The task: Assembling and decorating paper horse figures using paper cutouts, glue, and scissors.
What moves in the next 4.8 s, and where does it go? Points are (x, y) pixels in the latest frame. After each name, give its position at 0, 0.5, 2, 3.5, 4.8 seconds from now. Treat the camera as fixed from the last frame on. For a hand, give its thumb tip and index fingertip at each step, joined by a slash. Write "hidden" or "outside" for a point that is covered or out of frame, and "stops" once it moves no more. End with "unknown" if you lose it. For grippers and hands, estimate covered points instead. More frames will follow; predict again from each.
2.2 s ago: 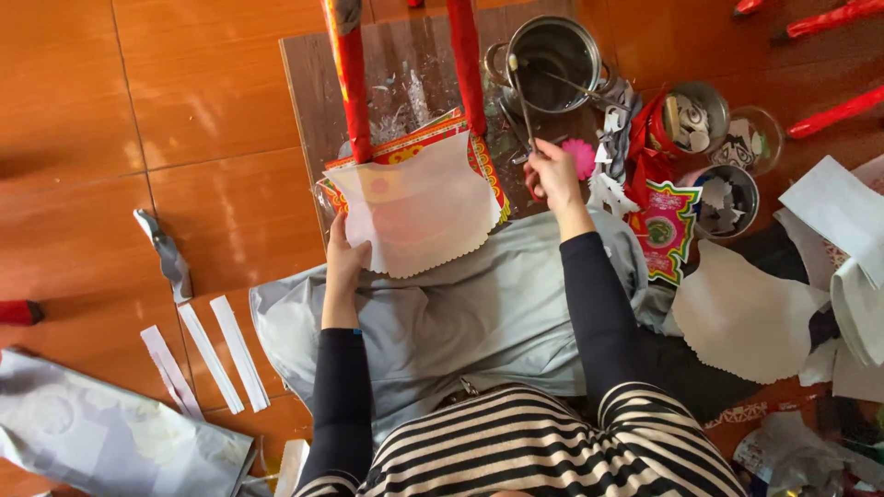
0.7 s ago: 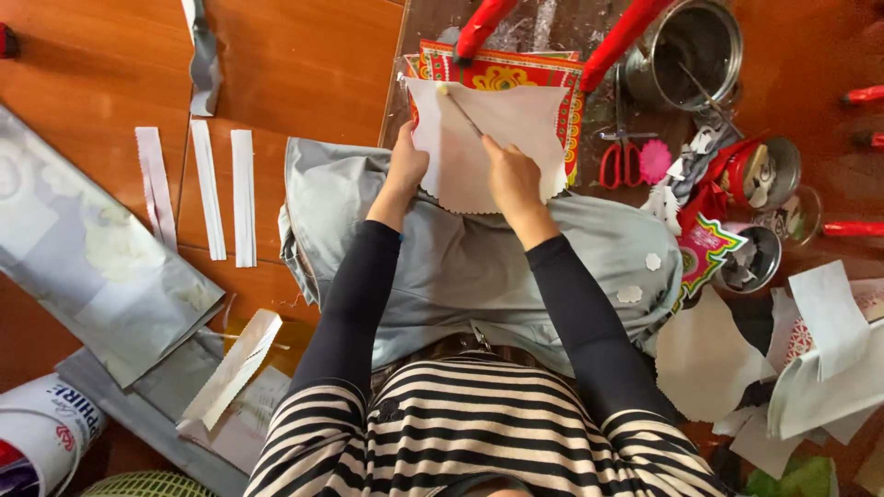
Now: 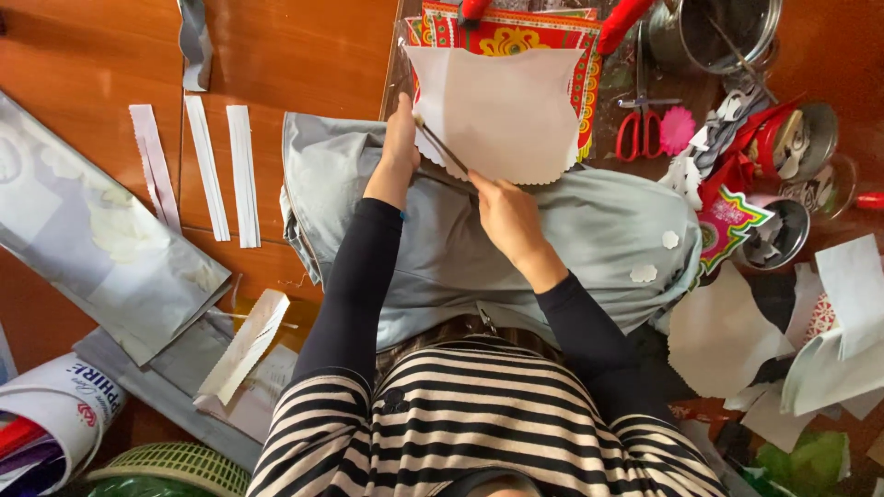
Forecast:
red and yellow fringed paper bib with white back: (495, 113) (505, 115) (576, 138) (484, 155) (605, 130)
glue stick applicator with white swab tip: (442, 148) (636, 170) hidden (857, 194) (857, 194)
left hand: (404, 94)/(427, 100) (431, 115)/(432, 118) (520, 120)/(529, 91) (473, 66)/(495, 42) outside
right hand: (484, 192)/(472, 171) (632, 211)/(623, 192) (530, 67)/(543, 65) (508, 231)/(498, 211) (729, 75)/(715, 51)

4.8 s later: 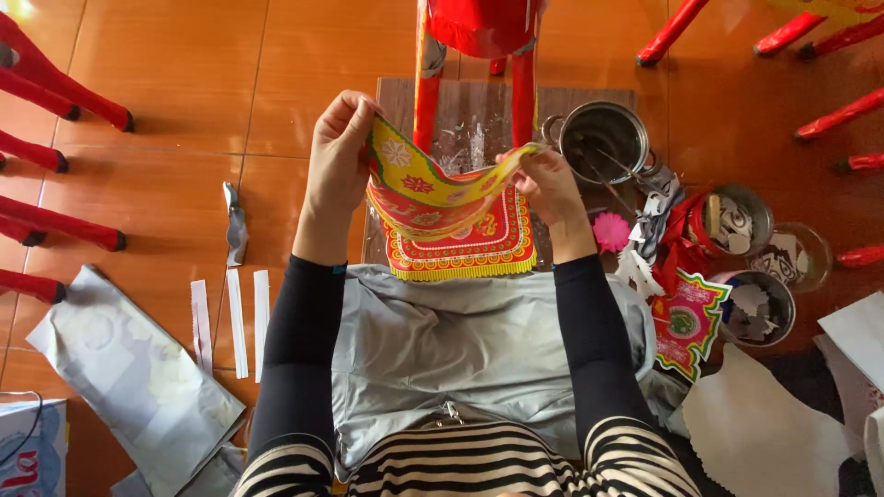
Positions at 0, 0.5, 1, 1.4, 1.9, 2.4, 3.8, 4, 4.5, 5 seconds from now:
red paper horse with gold muzzle: (479, 28) (479, 28) (479, 28) (479, 28) (479, 28) (479, 28) (479, 28) outside outside outside
red and yellow fringed paper bib with white back: (439, 193) (477, 100) (465, 66) (470, 72) (469, 80) (472, 88) (467, 80) (463, 80) (464, 74) (470, 69)
left hand: (362, 101)/(369, 108) (371, 10)/(386, 23) outside outside outside outside (385, 21)/(390, 4) (382, 59)/(398, 41) (401, 82)/(427, 94) (409, 132)/(417, 142)
right hand: (529, 155)/(519, 147) (595, 16)/(580, 26) outside outside (551, 9)/(551, 4) (556, 47)/(555, 43) (549, 53)/(549, 45) (529, 83)/(532, 74) (531, 95)/(534, 86) (549, 103)/(549, 88)

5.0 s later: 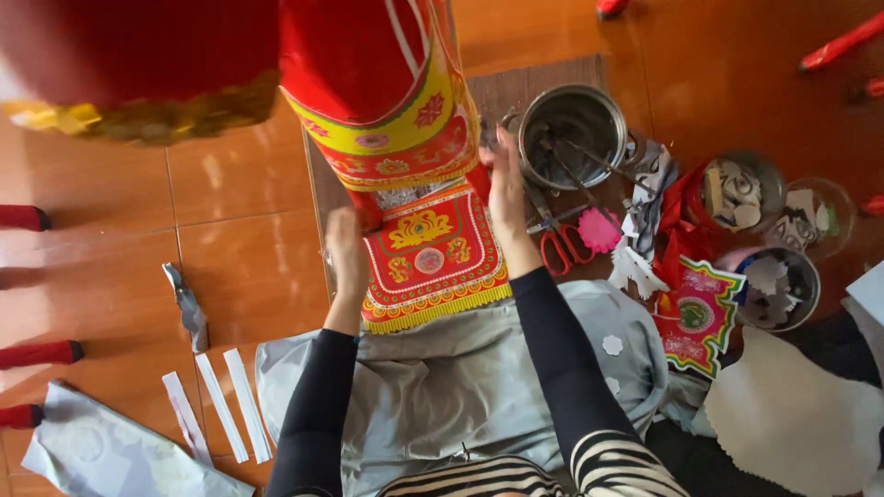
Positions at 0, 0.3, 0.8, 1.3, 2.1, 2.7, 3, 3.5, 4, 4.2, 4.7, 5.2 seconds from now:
red paper horse with gold muzzle: (366, 69) (339, 83) (408, 34) (388, 55) (275, 141) (305, 224) stops
red and yellow fringed paper bib with white back: (387, 149) (396, 161) (428, 123) (433, 133) (340, 185) (341, 270) stops
left hand: (345, 208)/(359, 211) (402, 175)/(417, 162) (409, 155)/(424, 129) (396, 151)/(415, 128) (378, 210)/(355, 186) (363, 262)/(352, 242) (293, 134)/(240, 93) (261, 79)/(254, 87) (298, 151)/(273, 131) (319, 157)/(266, 115) (372, 195)/(339, 170) (334, 302)/(330, 295)
right hand: (499, 149)/(496, 123) (475, 157)/(472, 145) (434, 193)/(448, 122) (474, 158)/(467, 110) (464, 181)/(476, 161) (482, 302)/(478, 285) (465, 362)/(455, 343) (461, 369)/(452, 351) (445, 201)/(440, 178) (414, 112)/(425, 74) (449, 64)/(461, 72) (426, 87)/(445, 68)

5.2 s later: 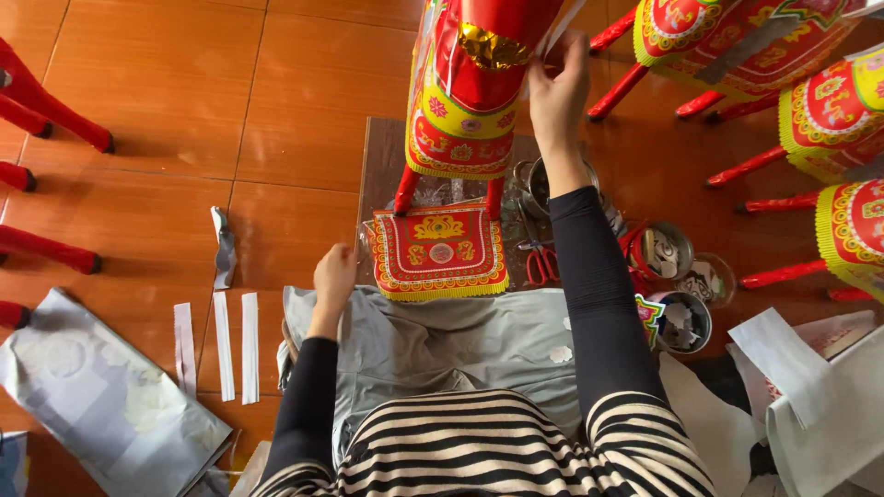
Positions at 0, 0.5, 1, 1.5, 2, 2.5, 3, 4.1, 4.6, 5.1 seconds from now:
red paper horse with gold muzzle: (472, 83) (472, 83) (472, 83) (472, 83) (472, 83) (472, 63) (472, 65) (490, 61) (496, 59) (489, 64)
red and yellow fringed paper bib with white back: (464, 141) (464, 141) (464, 141) (464, 141) (464, 141) (461, 140) (460, 146) (476, 142) stops
glue stick applicator with white swab tip: hidden hidden hidden hidden (540, 214) (552, 209) (626, 138) (666, 10) hidden hidden
left hand: (353, 251)/(348, 247) (337, 275)/(334, 278) (336, 272)/(334, 275) (334, 275)/(331, 276) (406, 128)/(417, 117) (437, 35)/(470, 29) (453, 46)/(474, 31) (494, 52)/(503, 43) (514, 47)/(522, 38) (511, 47)/(518, 40)
right hand: (531, 47)/(546, 38) (549, 53)/(568, 41) (540, 76)/(559, 56) (549, 200)/(562, 195) (555, 237)/(559, 229) (552, 237)/(551, 226) (614, 194)/(609, 186) (695, 83)/(697, 62) outside unknown

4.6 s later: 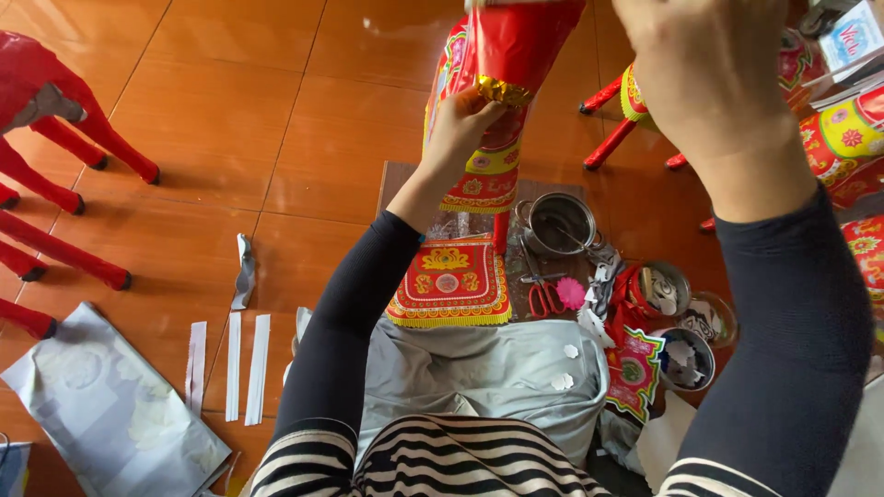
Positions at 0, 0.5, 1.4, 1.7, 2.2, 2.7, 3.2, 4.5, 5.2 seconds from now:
red paper horse with gold muzzle: (486, 110) (481, 115) (481, 106) (481, 111) (475, 112) (469, 120) (490, 120) (505, 125) (504, 127)
red and yellow fringed paper bib with white back: (479, 177) (476, 178) (474, 176) (474, 175) (475, 176) (471, 178) (481, 179) (496, 172) (494, 173)
glue stick applicator with white swab tip: hidden hidden hidden hidden (555, 56) (487, 54) (555, 120) (549, 123) (558, 147)
left hand: (500, 101)/(507, 95) (498, 101)/(504, 96) (494, 102)/(498, 94) (493, 97)/(500, 92) (498, 97)/(504, 93) (490, 96)/(498, 96) (489, 98)/(495, 89) (475, 89)/(486, 88) (505, 123)/(490, 77)

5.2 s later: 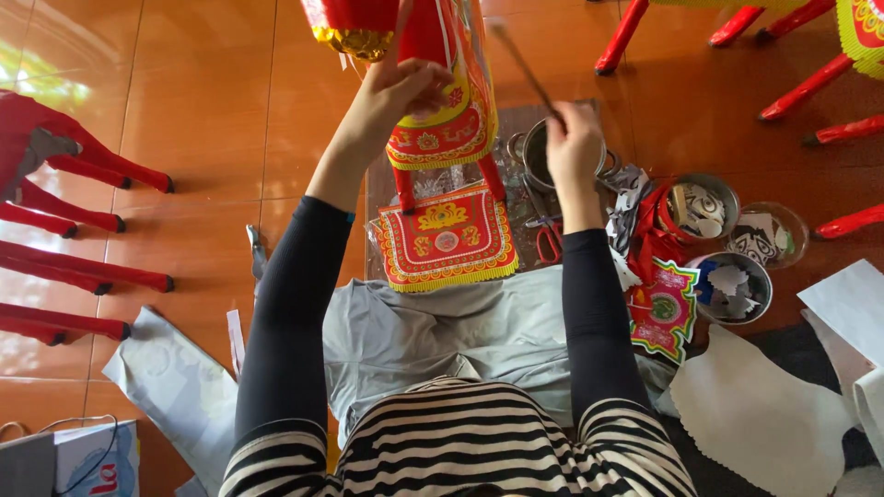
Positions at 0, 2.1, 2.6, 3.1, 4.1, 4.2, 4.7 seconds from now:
red paper horse with gold muzzle: (435, 69) (443, 151) stops
red and yellow fringed paper bib with white back: (435, 130) (445, 145) stops
pink and green ornamental paper cutout: (664, 306) (664, 306) (664, 306) (664, 306) (649, 323) (655, 322) (728, 400)
left hand: (423, 69)/(398, 9) (379, 235)/(385, 232) (374, 240)/(378, 238) (326, 283)/(329, 279) (314, 305)/(311, 305) stops

